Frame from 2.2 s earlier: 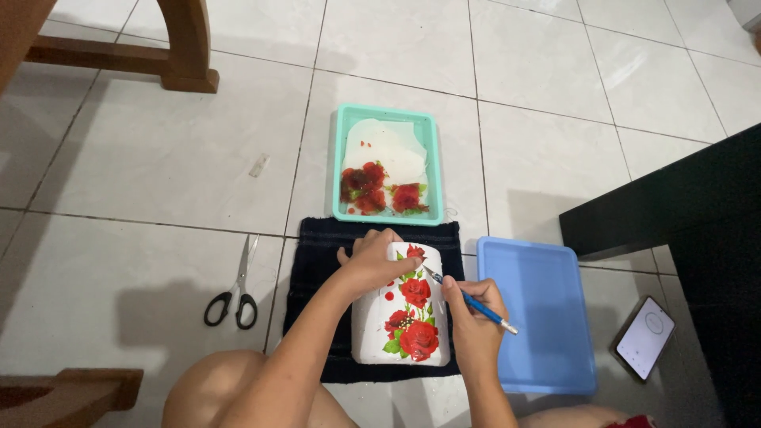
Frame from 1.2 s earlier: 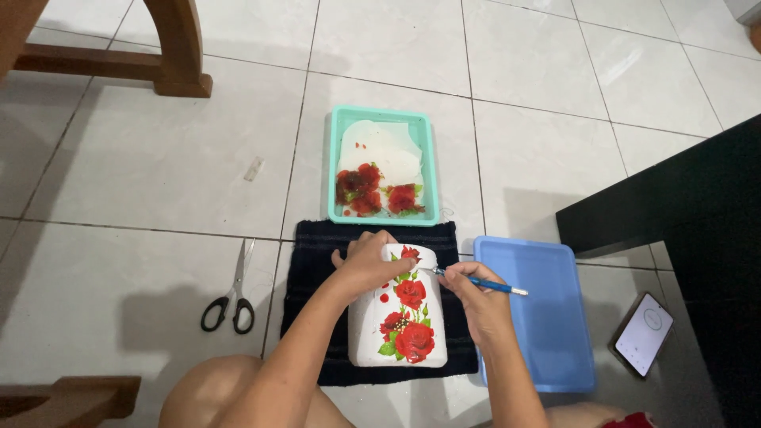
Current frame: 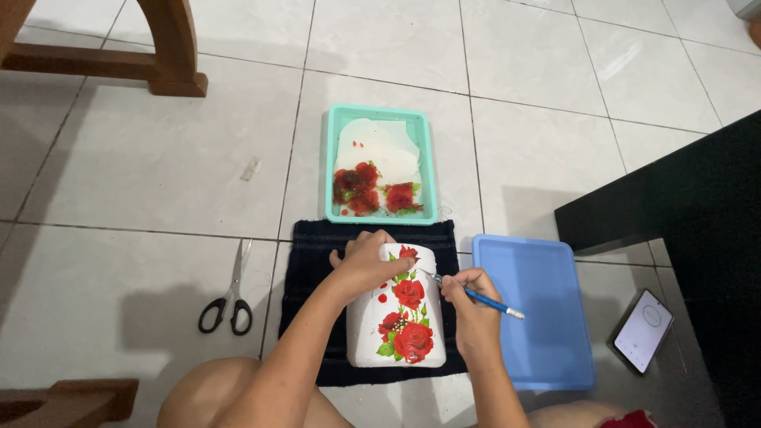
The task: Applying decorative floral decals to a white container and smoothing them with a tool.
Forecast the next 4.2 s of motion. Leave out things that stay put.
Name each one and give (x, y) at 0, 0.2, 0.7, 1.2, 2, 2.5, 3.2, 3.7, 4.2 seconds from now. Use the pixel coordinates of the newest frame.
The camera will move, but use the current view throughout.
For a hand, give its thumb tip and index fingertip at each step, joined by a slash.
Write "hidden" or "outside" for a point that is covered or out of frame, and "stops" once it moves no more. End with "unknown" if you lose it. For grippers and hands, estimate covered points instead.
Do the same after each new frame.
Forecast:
white container with red rose decals: (396, 306) (396, 306) (396, 306) (397, 307) (398, 308) (403, 322) stops
blue craft knife: (478, 297) (479, 286) (468, 245) (477, 249) (490, 292) (500, 331) (512, 336) (505, 318) (498, 315)
left hand: (411, 263)/(395, 253) (411, 264)/(394, 254) (409, 265)/(395, 253) (408, 266)/(395, 253) (414, 266)/(396, 254) (433, 310)/(436, 301) (452, 348)/(446, 346) (482, 332)/(475, 330) (432, 258)/(430, 248)
right hand: (446, 282)/(453, 284) (449, 274)/(454, 276) (438, 252)/(451, 247) (451, 250)/(463, 249) (467, 296)/(473, 290) (480, 332)/(483, 330) (494, 325)/(496, 321) (488, 309)/(490, 309) (481, 306)/(483, 303)

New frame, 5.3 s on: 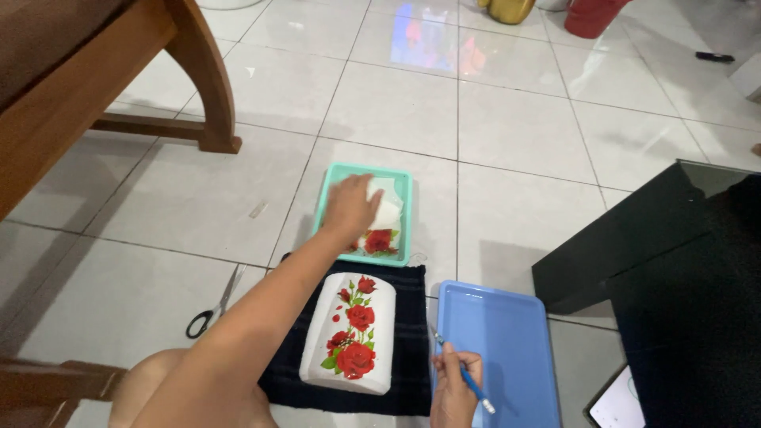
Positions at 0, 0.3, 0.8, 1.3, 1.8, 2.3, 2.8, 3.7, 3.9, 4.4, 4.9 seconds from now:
white container with red rose decals: (351, 333) (351, 333) (351, 333) (351, 333) (351, 333) (351, 333) (355, 333) (354, 360) (352, 363) stops
blue craft knife: (464, 373) (406, 370) (298, 366) (387, 277) (444, 326) (449, 392) (464, 388) (450, 389) (418, 384) (415, 385) (406, 393)
left hand: (378, 193)/(369, 178) (434, 305)/(441, 260) (443, 313)/(448, 264) outside/(505, 417) (388, 356)/(413, 368) (363, 281)/(368, 276) (366, 279)/(372, 281) (359, 317)/(385, 311) (360, 321)/(382, 314) (364, 323)/(381, 318) (363, 321)/(377, 318)
right hand: (451, 349)/(454, 360) (386, 342)/(376, 320) (274, 356)/(262, 332) (373, 261)/(377, 240) (428, 303)/(423, 289) (430, 373)/(432, 362) (476, 367)/(461, 349) (427, 360)/(442, 344) (395, 363)/(402, 354) (392, 364)/(400, 355) (387, 371)/(392, 371)

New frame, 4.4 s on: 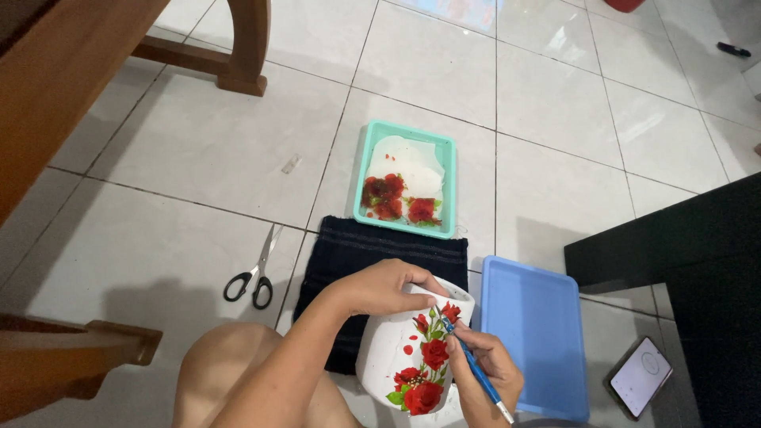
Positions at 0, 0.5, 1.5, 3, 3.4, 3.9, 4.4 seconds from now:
white container with red rose decals: (413, 347) (411, 345) (407, 348) (412, 351) (413, 342) (411, 316) (413, 319)
blue craft knife: (476, 367) (467, 375) (488, 284) (493, 345) (491, 339) (492, 319) (501, 336)
left hand: (425, 303)/(439, 298) (422, 301)/(434, 297) (428, 316)/(440, 303) (435, 301)/(430, 303) (410, 255)/(410, 257) (374, 223)/(379, 226) (380, 209)/(380, 212)
right hand: (450, 345)/(458, 336) (445, 352)/(451, 353) (461, 314)/(459, 301) (466, 326)/(464, 310) (462, 323)/(466, 309) (480, 301)/(471, 286) (492, 312)/(481, 301)

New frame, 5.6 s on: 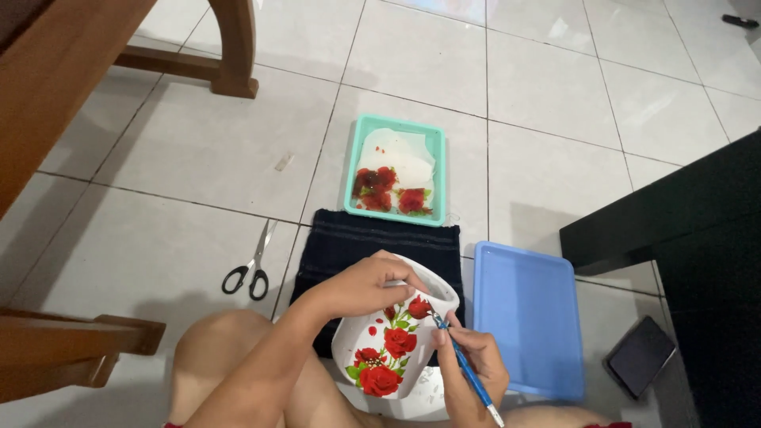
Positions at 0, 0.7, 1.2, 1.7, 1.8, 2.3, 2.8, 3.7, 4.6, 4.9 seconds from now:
blue craft knife: (466, 369) (451, 370) (469, 353) (487, 320) (488, 321) (476, 350) (471, 356) (470, 351) (457, 355) (452, 357)
left hand: (402, 295)/(419, 296) (409, 301)/(417, 299) (404, 305)/(407, 303) (403, 309)/(411, 303) (400, 307)/(411, 302) (402, 303)/(407, 301) (402, 293)/(407, 297) (408, 299)/(406, 298) (409, 303)/(397, 293) (409, 297)/(396, 287)
right hand: (437, 341)/(447, 342) (425, 335)/(435, 345) (436, 337)/(445, 329) (450, 324)/(454, 317) (453, 325)/(457, 316) (443, 332)/(449, 325) (440, 333)/(451, 333) (438, 331)/(449, 334) (432, 329)/(441, 337) (429, 329)/(437, 333)

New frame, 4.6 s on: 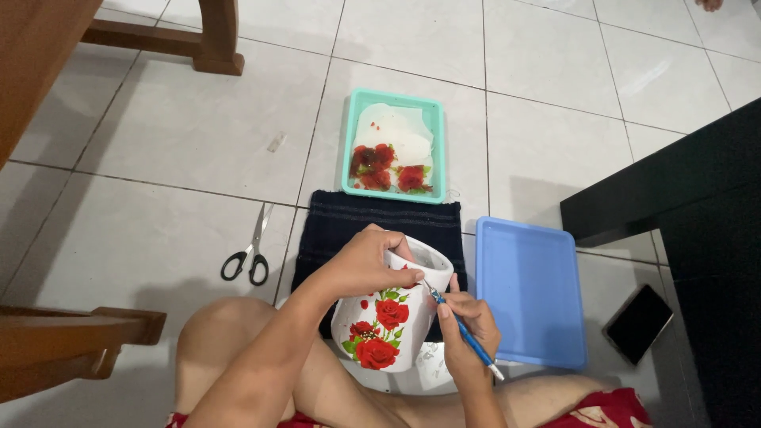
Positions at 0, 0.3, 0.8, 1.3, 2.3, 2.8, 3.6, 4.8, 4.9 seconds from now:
white container with red rose decals: (386, 306) (387, 303) (388, 300) (390, 271) stops
blue craft knife: (465, 333) (459, 334) (466, 341) (450, 282) (453, 285) (452, 287) (456, 288) (467, 241) (469, 241)
left hand: (415, 282)/(402, 272) (415, 277)/(401, 266) (413, 268)/(398, 262) (410, 220)/(406, 221) (378, 177)/(392, 187) (361, 182)/(355, 187) (374, 178)/(362, 189) (407, 221)/(408, 223) (407, 221)/(408, 222)
right hand: (439, 308)/(449, 316) (436, 307)/(444, 311) (445, 311)/(453, 312) (422, 267)/(431, 247) (424, 269)/(436, 253) (424, 271)/(437, 255) (442, 272)/(439, 256) (441, 234)/(441, 231) (439, 234)/(440, 230)

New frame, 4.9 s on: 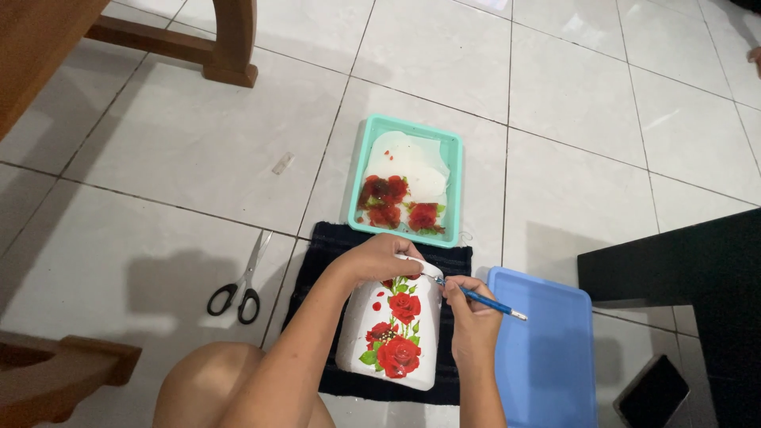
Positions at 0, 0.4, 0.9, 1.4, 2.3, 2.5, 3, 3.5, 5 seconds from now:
blue craft knife: (480, 298) (484, 297) (485, 280) (471, 258) (480, 295) (484, 299) (469, 296) (469, 279) (476, 301)
left hand: (415, 271)/(416, 271) (412, 270)/(413, 271) (417, 271)/(417, 273) (419, 273)/(417, 273) (426, 264)/(418, 271) (428, 251)/(414, 267) (419, 248)/(413, 265) (411, 254)/(414, 265) (408, 265)/(408, 267)
right hand: (448, 287)/(450, 282) (458, 287)/(460, 283) (454, 275)/(454, 274) (444, 267)/(451, 260) (466, 284)/(464, 272) (469, 288)/(467, 274) (442, 276)/(448, 260) (434, 261)/(441, 254) (458, 276)/(457, 290)

